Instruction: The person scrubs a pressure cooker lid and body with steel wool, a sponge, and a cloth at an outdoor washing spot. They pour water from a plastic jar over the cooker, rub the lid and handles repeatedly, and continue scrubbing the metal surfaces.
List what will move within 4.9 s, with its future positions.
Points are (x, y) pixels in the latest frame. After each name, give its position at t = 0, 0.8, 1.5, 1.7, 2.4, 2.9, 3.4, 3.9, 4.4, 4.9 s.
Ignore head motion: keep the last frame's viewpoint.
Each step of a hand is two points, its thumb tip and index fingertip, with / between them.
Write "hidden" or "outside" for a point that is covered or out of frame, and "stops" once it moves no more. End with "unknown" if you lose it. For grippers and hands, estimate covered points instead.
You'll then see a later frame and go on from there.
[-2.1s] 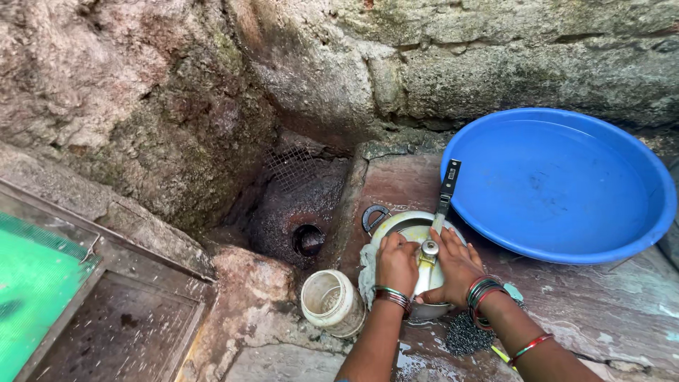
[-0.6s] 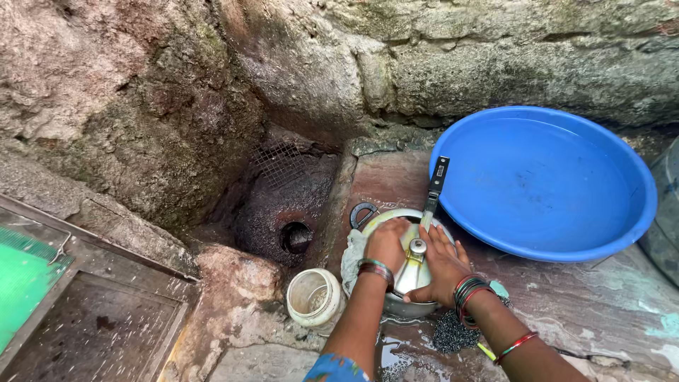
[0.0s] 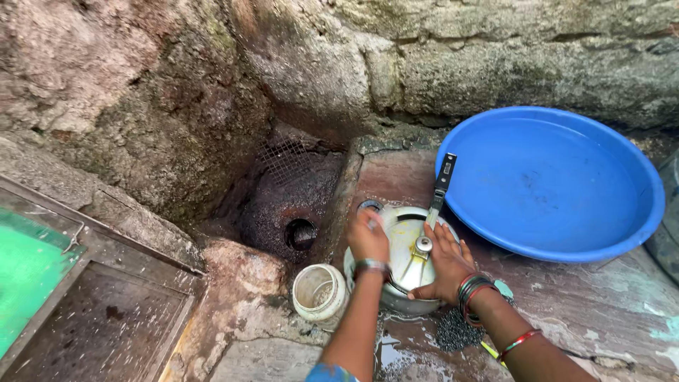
pale grey wet cloth: (355, 263) (358, 266) (355, 260) (355, 264) (357, 260) (354, 257) (353, 282) (361, 281) (365, 276) (361, 288)
left hand: (376, 222)/(376, 214) (408, 237)/(408, 235) (409, 230)/(410, 230) (402, 226)/(400, 224) (407, 228)/(414, 222) (399, 235)/(401, 219) (379, 255)/(374, 243) (407, 259)/(409, 251) (409, 242)/(414, 240) (400, 260)/(405, 259)

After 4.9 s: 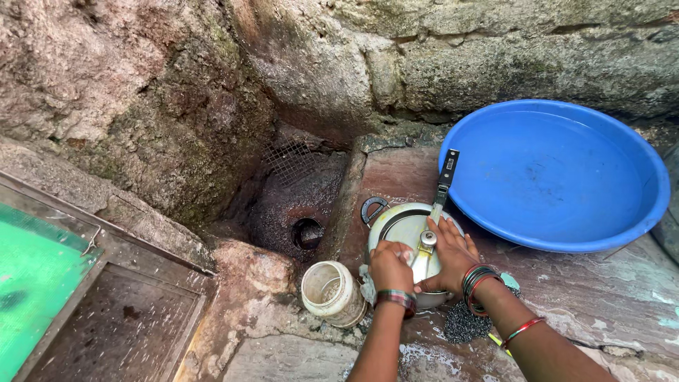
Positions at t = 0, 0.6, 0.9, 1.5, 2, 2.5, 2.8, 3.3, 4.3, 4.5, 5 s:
pale grey wet cloth: (367, 282) (368, 275) (368, 274) (367, 273) (368, 274) (402, 243) (375, 250) (365, 266) (366, 274) (368, 268) (369, 253)
left hand: (404, 254)/(409, 253) (416, 242)/(413, 238) (417, 240)/(415, 238) (419, 243)/(416, 239) (418, 247)/(414, 244) (378, 205)/(372, 201) (416, 250)/(410, 229) (410, 259)/(414, 252) (402, 240)/(399, 238) (413, 259)/(412, 239) (414, 258)/(415, 234)

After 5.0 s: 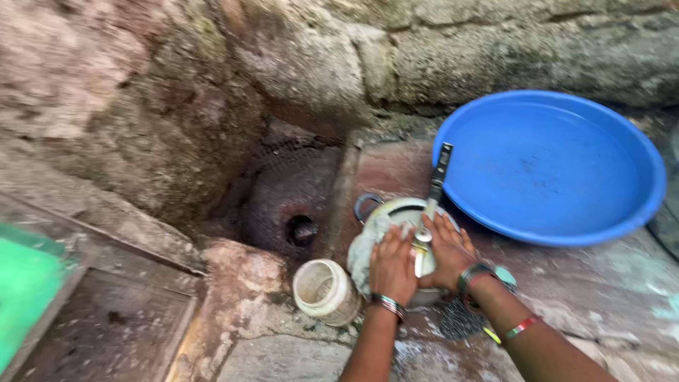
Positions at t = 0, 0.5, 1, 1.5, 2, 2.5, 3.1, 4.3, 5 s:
metal pressure cooker lid with black handle: (420, 238) (417, 234) (411, 235) (419, 235) (415, 237) (410, 244) (422, 231) (418, 205) (429, 196)
pale grey wet cloth: (365, 248) (362, 239) (352, 239) (362, 228) (349, 252) (369, 212) (366, 202) (388, 240) (393, 225)
left hand: (410, 253)/(411, 228) (396, 242)/(397, 215) (394, 228)/(400, 206) (409, 219)/(416, 205) (388, 216)/(383, 207) (382, 208)/(385, 202) (428, 194)/(420, 191) (382, 188)/(387, 189) (390, 170)/(397, 168)
right hand: (416, 287)/(425, 211) (410, 287)/(425, 208) (406, 290)/(420, 211) (409, 291)/(426, 209) (408, 292)/(429, 207) (427, 249)/(434, 212) (429, 197)/(437, 198) (446, 185)/(441, 180) (458, 181)/(450, 172)

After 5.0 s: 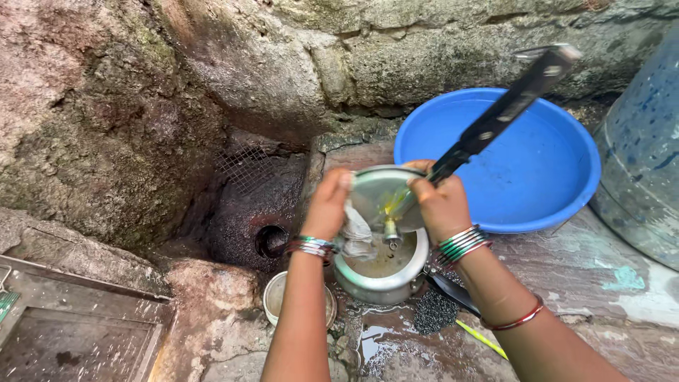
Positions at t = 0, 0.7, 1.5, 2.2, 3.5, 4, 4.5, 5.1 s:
metal pressure cooker lid with black handle: (386, 197) (378, 186) (392, 177) (383, 187) (357, 124) (386, 180) (418, 193) (385, 193)
pale grey wet cloth: (355, 229) (367, 241) (359, 227) (346, 222) (315, 186) (305, 219) (314, 191) (317, 207)
left hand: (347, 175)/(354, 173) (327, 195)/(335, 187) (334, 164)/(348, 159) (323, 171)/(333, 164) (304, 107)/(311, 134) (347, 140)/(341, 162) (406, 135)/(392, 147) (349, 158)/(350, 160)
right hand: (412, 181)/(404, 172) (416, 169)/(409, 161) (434, 158)/(426, 145) (417, 175)/(411, 166) (440, 138)/(432, 151) (396, 178)/(408, 165) (394, 191)/(394, 176) (392, 198)/(399, 186)

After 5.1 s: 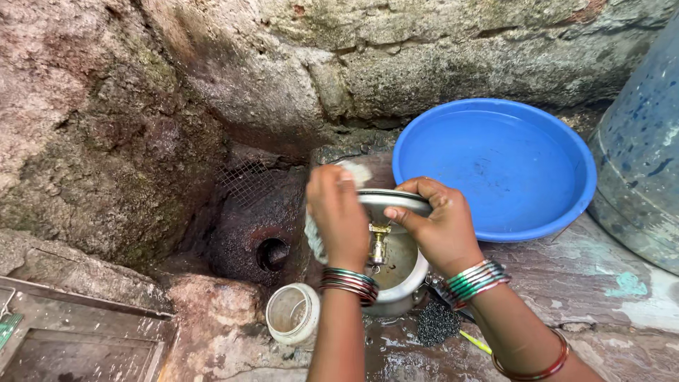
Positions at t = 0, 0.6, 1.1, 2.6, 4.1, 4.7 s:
metal pressure cooker lid with black handle: (382, 209) (375, 215) (413, 215) (389, 221) (387, 221) (385, 226)
pale grey wet cloth: (316, 225) (346, 239) (309, 221) (358, 260) (345, 272) (350, 269)
left hand: (346, 177)/(347, 178) (319, 194)/(337, 189) (396, 191)/(391, 197) (346, 217)/(342, 203) (337, 231)/(334, 224) (340, 221)/(338, 214)
right hand: (389, 214)/(395, 203) (387, 221)/(394, 211) (394, 215)/(392, 208) (411, 198)/(412, 208) (409, 201)/(416, 213) (401, 204)/(410, 211)

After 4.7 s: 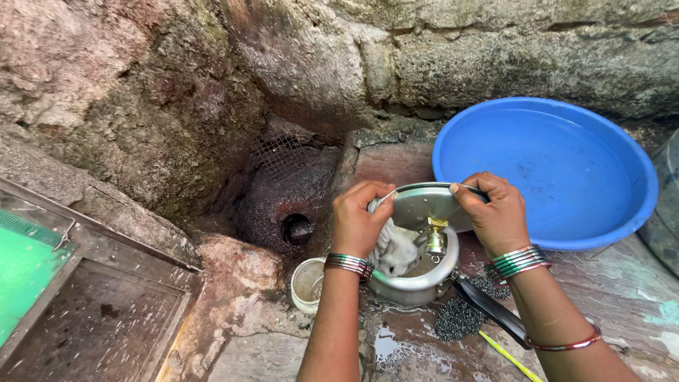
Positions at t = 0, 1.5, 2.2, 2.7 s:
metal pressure cooker lid with black handle: (432, 208) (414, 214) (423, 220) (426, 220)
pale grey wet cloth: (393, 244) (353, 264) (399, 260) (390, 271)
left hand: (389, 195)/(389, 188) (395, 216)/(396, 204) (403, 213)/(405, 200) (387, 220)/(389, 207)
right hand: (454, 187)/(461, 196) (420, 205)/(418, 193) (432, 213)/(427, 201) (443, 207)/(438, 196)

